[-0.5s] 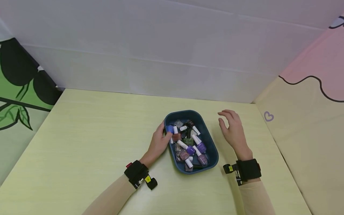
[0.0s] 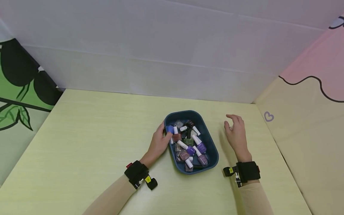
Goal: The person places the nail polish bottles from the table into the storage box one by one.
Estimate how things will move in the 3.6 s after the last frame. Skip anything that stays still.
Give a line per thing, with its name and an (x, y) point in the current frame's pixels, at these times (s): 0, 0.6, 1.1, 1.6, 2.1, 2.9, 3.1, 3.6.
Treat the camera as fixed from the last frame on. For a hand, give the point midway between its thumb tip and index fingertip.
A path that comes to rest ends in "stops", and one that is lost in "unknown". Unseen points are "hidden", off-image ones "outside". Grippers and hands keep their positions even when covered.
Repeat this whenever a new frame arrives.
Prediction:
light purple nail polish bottle: hidden (227, 132) (228, 131) (229, 130) (228, 119) (205, 107) (198, 109) (185, 120)
right hand: (220, 119) (223, 122) (224, 123) (225, 122) (223, 112) (199, 102) (191, 105) (177, 114)

